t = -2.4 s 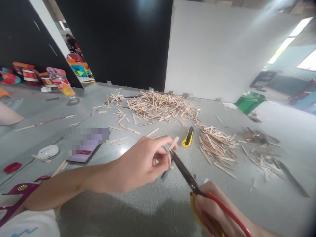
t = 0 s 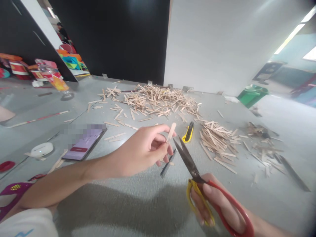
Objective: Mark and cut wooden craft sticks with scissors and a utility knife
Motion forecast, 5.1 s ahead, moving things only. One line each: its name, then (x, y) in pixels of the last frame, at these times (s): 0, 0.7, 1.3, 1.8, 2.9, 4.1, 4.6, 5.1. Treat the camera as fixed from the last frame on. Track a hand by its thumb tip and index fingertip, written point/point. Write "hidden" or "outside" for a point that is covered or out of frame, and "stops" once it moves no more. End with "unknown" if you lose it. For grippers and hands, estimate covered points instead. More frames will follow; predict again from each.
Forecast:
red and yellow handled scissors: (199, 182) (198, 185) (198, 186) (197, 187) (198, 181) (198, 184) (200, 186) (201, 190)
left hand: (174, 148)/(175, 145) (174, 151)/(172, 146) (174, 153)/(172, 149) (173, 152)/(171, 148) (175, 150)/(177, 147) (171, 148)/(173, 147) (167, 150)/(172, 147) (171, 153)/(168, 149)
right hand: (201, 181)/(205, 212) (190, 185)/(215, 227) (190, 186)/(218, 231) (188, 188)/(208, 223) (197, 183)/(210, 219) (195, 187)/(209, 222) (197, 190)/(213, 230) (196, 198)/outside

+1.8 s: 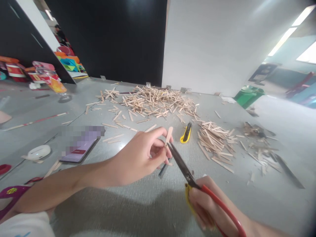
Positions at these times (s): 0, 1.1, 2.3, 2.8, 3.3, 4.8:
left hand: (171, 152)/(168, 149) (172, 150)/(175, 147) (168, 148)/(170, 148) (164, 150)/(169, 147) (168, 153)/(165, 149) (170, 153)/(165, 148)
right hand: (185, 187)/(205, 221) (194, 182)/(207, 218) (192, 186)/(206, 220) (194, 189)/(210, 228) (193, 197)/(216, 235) (188, 193)/(207, 224)

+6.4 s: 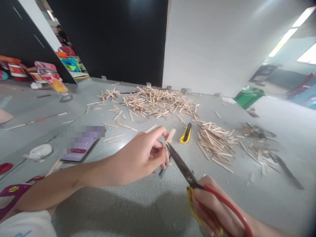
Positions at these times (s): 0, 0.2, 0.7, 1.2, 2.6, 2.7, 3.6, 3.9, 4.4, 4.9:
red and yellow handled scissors: (196, 186) (196, 186) (196, 187) (193, 185) (191, 145) (190, 144) (200, 138) stops
wooden craft stick: (168, 140) (169, 140) (168, 143) (167, 140) hidden hidden (174, 179) (175, 176) (176, 167) (177, 163)
yellow utility knife: (187, 134) (187, 134) (187, 134) (187, 134) (187, 134) (187, 134) (185, 134) (199, 142) (202, 138) (196, 147)
left hand: (169, 152)/(168, 147) (169, 154)/(167, 151) (162, 155)/(158, 162) (163, 154)/(160, 157) (165, 163)/(163, 169) (166, 167)/(169, 171) (173, 176)/(173, 169) (171, 175)/(172, 177) (175, 181)/(175, 177) (172, 186)/(176, 179)
right hand: (189, 188)/(214, 230) (187, 188)/(214, 230) (189, 187)/(218, 228) (192, 189)/(208, 223) (199, 153)/(196, 152) (198, 152)/(194, 149) (190, 133)/(185, 135) (191, 138)/(190, 145) (209, 130)/(196, 136) (190, 149)/(188, 152)

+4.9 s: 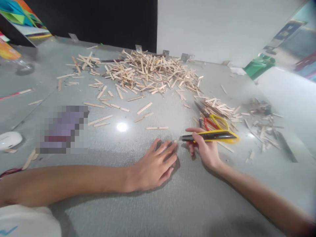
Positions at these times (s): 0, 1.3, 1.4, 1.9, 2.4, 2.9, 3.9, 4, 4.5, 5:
yellow utility knife: (212, 136) (203, 150) (203, 149) (202, 150) (201, 152) (202, 157) (202, 160) (203, 160) (203, 159) (207, 159)
left hand: (171, 167)/(174, 160) (171, 163)/(179, 148) (170, 163)/(179, 151) (171, 163)/(178, 152) (175, 169)/(182, 151) (177, 177)/(180, 156) (177, 176)/(181, 159) (177, 176)/(181, 159) (176, 176)/(182, 158) (176, 179)/(184, 157)
right hand: (192, 131)/(188, 133) (177, 140)/(178, 143) (178, 139)/(178, 143) (178, 139)/(178, 143) (177, 140)/(176, 144) (178, 143)/(178, 145) (180, 143)/(180, 147) stops

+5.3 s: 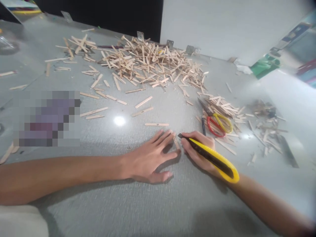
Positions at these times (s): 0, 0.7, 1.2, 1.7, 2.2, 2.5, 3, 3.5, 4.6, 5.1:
yellow utility knife: (211, 157) (210, 158) (209, 158) (209, 158) (208, 161) (208, 162) (209, 166) (209, 163) (208, 162) (209, 165)
left hand: (172, 177)/(181, 153) (171, 176)/(180, 156) (171, 177)/(180, 156) (172, 177)/(182, 157) (173, 176)/(185, 156) (174, 175)/(182, 156) (174, 174)/(181, 155) (171, 172)/(182, 157) (174, 175)/(182, 156) (172, 169)/(180, 154)
right hand: (182, 140)/(182, 140) (180, 141)/(180, 144) (180, 141)/(181, 144) (180, 141)/(180, 144) (180, 143)/(181, 146) (182, 142)/(182, 148) (181, 144)/(185, 151) (182, 142)/(182, 145) (181, 142)/(182, 148) (182, 144)/(185, 152)

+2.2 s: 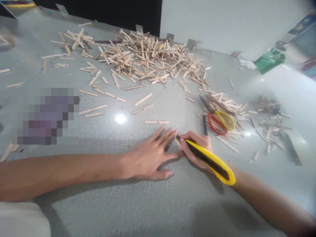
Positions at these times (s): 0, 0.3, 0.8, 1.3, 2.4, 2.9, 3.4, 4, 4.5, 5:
wooden craft stick: (178, 142) (178, 142) (178, 142) (178, 143) (178, 142) (178, 142) (178, 142) (168, 139) (164, 124) (167, 146)
yellow utility knife: (209, 159) (210, 160) (211, 164) (210, 161) (209, 160) (210, 163) (210, 162) (197, 154) (187, 149) (208, 158)
left hand: (173, 174)/(186, 154) (175, 173)/(183, 153) (174, 172)/(182, 153) (172, 170)/(182, 155) (175, 173)/(183, 153) (173, 167)/(180, 152) (172, 165)/(180, 152) (165, 143)/(163, 142) (160, 129)/(159, 134) (169, 147)/(155, 152)
right hand: (181, 140)/(181, 144) (182, 140)/(183, 146) (182, 142)/(185, 149) (182, 140)/(182, 142) (182, 140)/(183, 146) (183, 142)/(186, 150) (183, 143)/(182, 148) (184, 133)/(181, 131) (187, 131)/(183, 125) (181, 147)/(178, 145)

